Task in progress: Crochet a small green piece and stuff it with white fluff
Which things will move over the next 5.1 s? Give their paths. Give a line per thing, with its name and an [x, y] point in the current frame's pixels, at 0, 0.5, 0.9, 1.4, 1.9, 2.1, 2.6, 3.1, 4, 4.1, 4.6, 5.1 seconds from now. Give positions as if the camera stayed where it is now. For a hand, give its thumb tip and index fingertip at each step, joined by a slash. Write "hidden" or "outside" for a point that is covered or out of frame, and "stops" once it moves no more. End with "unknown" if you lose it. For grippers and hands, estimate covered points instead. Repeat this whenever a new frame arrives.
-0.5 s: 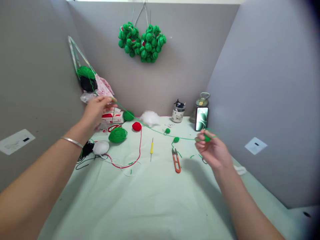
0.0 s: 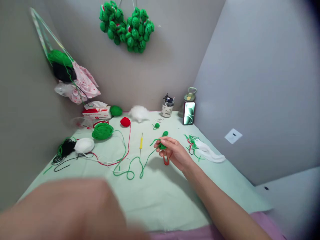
small green crochet piece: [162, 146] [158, 150] [150, 154] [147, 154] [148, 151] [153, 147] [150, 147] [145, 151] [142, 155] [140, 151] [138, 148] [142, 147]
yellow crochet hook: [141, 143] [141, 143] [141, 143] [141, 143] [141, 143] [141, 143] [141, 143] [141, 143] [141, 143] [141, 143] [148, 133] [150, 134]
right hand: [160, 140]/[158, 141] [155, 144]/[154, 146] [148, 152]/[146, 153] [143, 159]/[141, 157] [145, 153]/[144, 152] [149, 150]/[149, 147] [149, 150]/[145, 145] [142, 155]/[141, 149] [142, 158]/[144, 167] [143, 152]/[142, 159] [142, 136]/[142, 133] [136, 111]/[138, 108]

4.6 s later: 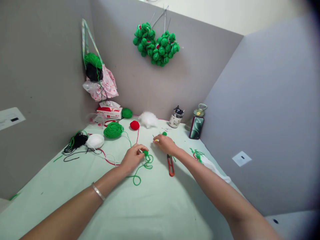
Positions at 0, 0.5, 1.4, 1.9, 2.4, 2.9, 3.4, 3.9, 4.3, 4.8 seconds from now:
small green crochet piece: [146, 153] [150, 153] [150, 153] [150, 153] [150, 153] [150, 153] [150, 153] [150, 153] [150, 153] [150, 149]
white fluff pile: [148, 119] [147, 116] [152, 111] [147, 111] [150, 115] [153, 118] stops
white fluff tuft: hidden hidden hidden hidden hidden [133, 120] [126, 132] [144, 148] [129, 146] [130, 160]
left hand: [148, 151]/[148, 151] [149, 133]/[152, 129] [147, 103]/[148, 105] [141, 102]/[140, 102] unknown
right hand: [153, 142]/[153, 139] [148, 117]/[150, 114] [156, 112]/[158, 111] [148, 109]/[149, 107] [151, 118]/[152, 115] [148, 108]/[147, 105] [166, 93]/[166, 89] [146, 151]/[137, 140] [163, 147]/[159, 137] [155, 149]/[153, 149]

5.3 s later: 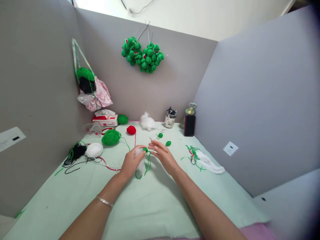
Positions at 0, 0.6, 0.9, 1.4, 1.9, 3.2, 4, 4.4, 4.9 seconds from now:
small green crochet piece: [146, 151] [147, 154] [148, 150] [156, 148] [162, 145] [149, 150] [144, 152] [149, 154] [148, 153]
white fluff tuft: [138, 157] [141, 162] [140, 163] [146, 153] [155, 148] [141, 155] [137, 158] [143, 160] [143, 160]
left hand: [147, 151]/[147, 148] [149, 153]/[149, 154] [144, 146]/[145, 147] [140, 144]/[142, 143] [110, 132]/[108, 130] [144, 148]/[145, 147] [143, 150]/[142, 148] unknown
right hand: [153, 148]/[149, 144] [154, 145]/[154, 150] [148, 152]/[150, 158] [148, 152]/[155, 156] [156, 144]/[153, 144] [150, 150]/[154, 158] [154, 149]/[156, 155] [150, 158]/[151, 156] [152, 157]/[150, 155]

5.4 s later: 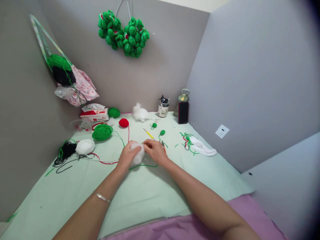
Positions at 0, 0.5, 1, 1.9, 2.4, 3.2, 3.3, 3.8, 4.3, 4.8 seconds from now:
white fluff tuft: [138, 153] [137, 152] [136, 152] [127, 140] [139, 147] [135, 149] [133, 147] [137, 148] [141, 153] [137, 154]
left hand: [140, 144]/[139, 141] [141, 145]/[139, 142] [139, 144]/[138, 141] [133, 141]/[136, 138] [143, 144]/[142, 142] [136, 141]/[135, 139] [136, 141]/[134, 138] [142, 145]/[138, 142] [140, 143]/[141, 142] [137, 141]/[135, 137]
right hand: [143, 146]/[142, 148] [143, 147]/[143, 149] [143, 147]/[143, 148] [145, 144]/[146, 147] [144, 145]/[144, 146] [141, 151]/[146, 153] [140, 151]/[145, 153] [142, 148]/[146, 150] [145, 149]/[147, 150] [140, 149]/[143, 151]

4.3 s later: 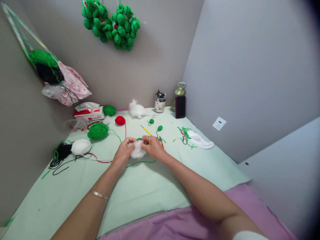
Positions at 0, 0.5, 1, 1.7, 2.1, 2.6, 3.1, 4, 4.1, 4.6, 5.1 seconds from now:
left hand: [137, 140]/[138, 139] [133, 138]/[132, 135] [136, 140]/[136, 138] [137, 140]/[136, 141] [134, 138]/[133, 135] [137, 140]/[137, 138] [134, 138]/[132, 134] [133, 139]/[132, 135] [133, 138]/[132, 135] [137, 140]/[137, 138] [135, 140]/[136, 137]
right hand: [142, 146]/[144, 147] [136, 146]/[140, 148] [140, 143]/[143, 145] [141, 143]/[143, 145] [137, 146]/[138, 149] [142, 142]/[144, 145] [138, 146]/[139, 148] [138, 137]/[143, 143] [140, 135]/[142, 141] [139, 143]/[143, 146] [139, 148]/[140, 148]

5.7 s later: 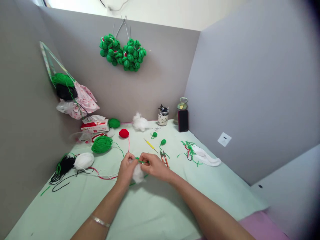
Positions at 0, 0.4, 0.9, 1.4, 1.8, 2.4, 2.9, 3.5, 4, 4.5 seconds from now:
white fluff tuft: [138, 173] [144, 166] [142, 166] [143, 168] [141, 170] [143, 168] [144, 167] [144, 167] [141, 169] [141, 166]
left hand: [137, 154]/[137, 157] [143, 158]/[139, 157] [140, 156]/[137, 159] [141, 158]/[135, 158] [140, 154]/[137, 155] [140, 155]/[139, 154] [140, 156]/[140, 155] [141, 156]/[138, 156] [137, 153]/[135, 150] [138, 154]/[137, 152]
right hand: [143, 166]/[143, 166] [147, 157]/[147, 159] [146, 161]/[146, 161] [141, 158]/[144, 162] [144, 161]/[143, 164] [145, 157]/[145, 162] [145, 158]/[147, 161] [143, 158]/[146, 161] [142, 163]/[142, 164] [142, 160]/[145, 165]

